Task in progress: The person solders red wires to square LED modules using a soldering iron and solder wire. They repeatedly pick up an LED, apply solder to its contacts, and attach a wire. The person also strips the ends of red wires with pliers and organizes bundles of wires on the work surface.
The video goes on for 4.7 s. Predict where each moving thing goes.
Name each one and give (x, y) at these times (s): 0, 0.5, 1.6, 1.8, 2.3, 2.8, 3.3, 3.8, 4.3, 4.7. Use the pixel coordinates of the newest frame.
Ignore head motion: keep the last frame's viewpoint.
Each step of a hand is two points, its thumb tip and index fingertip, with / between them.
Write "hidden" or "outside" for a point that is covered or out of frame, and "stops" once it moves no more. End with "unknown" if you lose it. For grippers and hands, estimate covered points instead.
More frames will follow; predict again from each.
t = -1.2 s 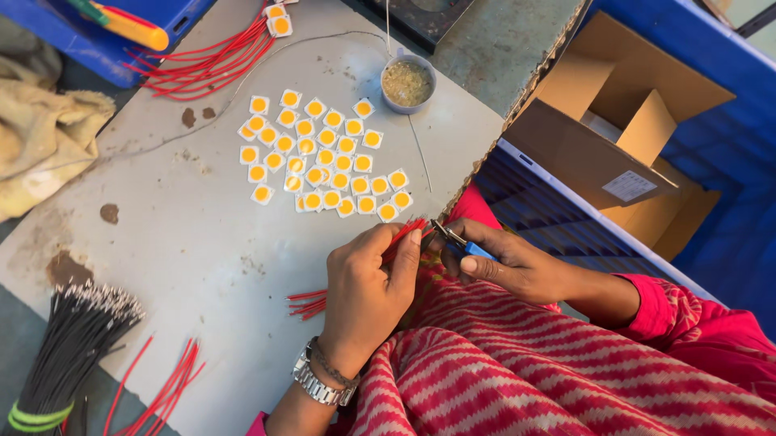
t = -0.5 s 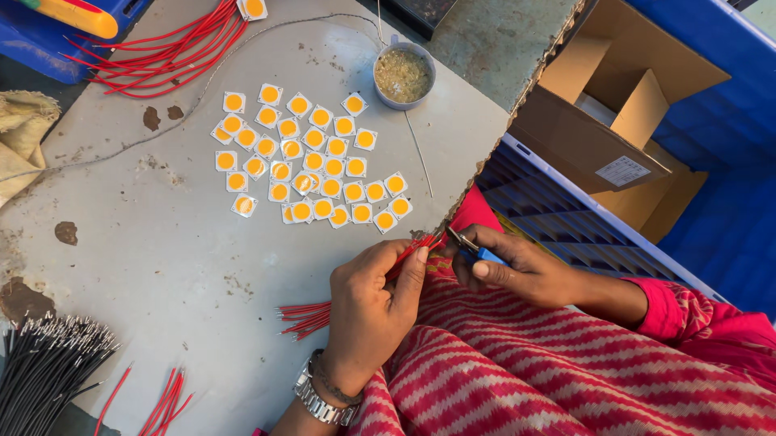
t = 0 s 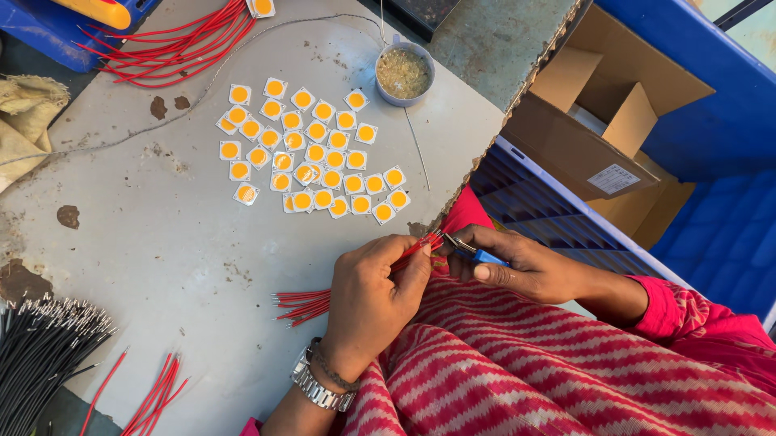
left hand: (426, 250)/(420, 251) (428, 251)/(419, 254) (427, 247)/(423, 239) stops
right hand: (477, 273)/(452, 264) (475, 272)/(459, 263) (476, 272)/(456, 266) (475, 266)/(448, 254) (478, 263)/(454, 255) (480, 260)/(455, 256) (480, 255)/(452, 254) (481, 260)/(449, 254) (481, 256)/(446, 242) (481, 257)/(450, 243)

